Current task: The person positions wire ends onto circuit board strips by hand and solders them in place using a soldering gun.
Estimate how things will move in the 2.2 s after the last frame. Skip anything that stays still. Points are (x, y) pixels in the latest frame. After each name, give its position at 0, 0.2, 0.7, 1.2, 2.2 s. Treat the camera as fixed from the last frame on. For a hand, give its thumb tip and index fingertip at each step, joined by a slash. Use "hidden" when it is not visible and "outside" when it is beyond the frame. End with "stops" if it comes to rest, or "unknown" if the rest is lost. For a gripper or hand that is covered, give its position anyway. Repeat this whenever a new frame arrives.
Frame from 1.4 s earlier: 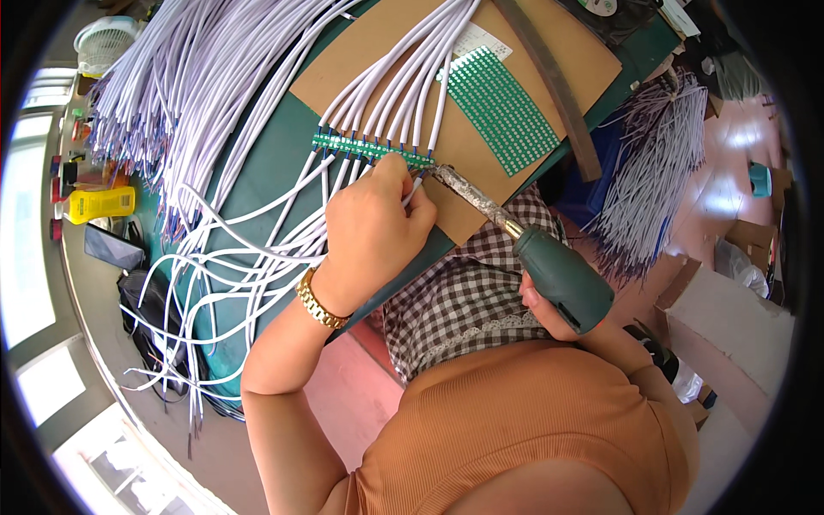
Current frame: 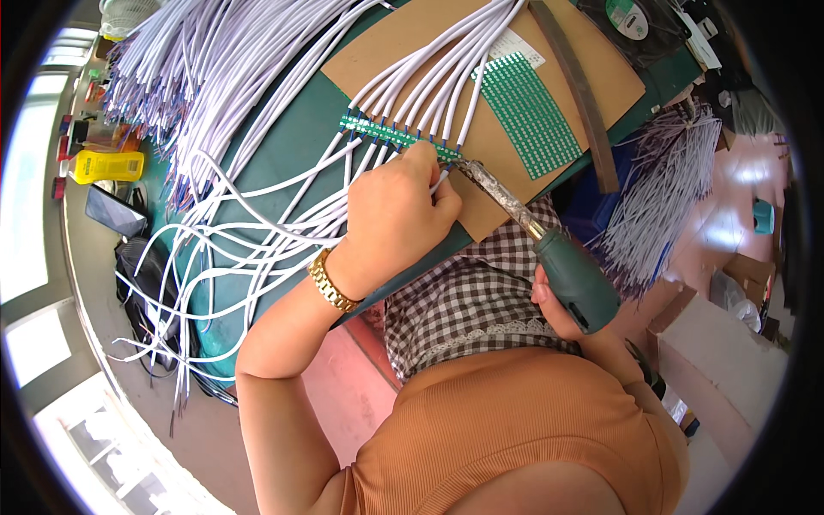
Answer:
green soldering gun: (561, 263) (572, 270) (584, 253) (583, 222) (611, 202)
green circuit board strip with white wires attached: (400, 139) (400, 139) (400, 139) (400, 138) (424, 165)
left hand: (440, 183)/(426, 182) (440, 183)/(425, 184) (440, 185)/(425, 186) (441, 184)/(432, 184) (385, 243)/(359, 192)
right hand: (538, 282)/(537, 281) (541, 286)/(540, 277) (548, 282)/(547, 269) (552, 258)/(553, 231) (572, 237)/(575, 202)

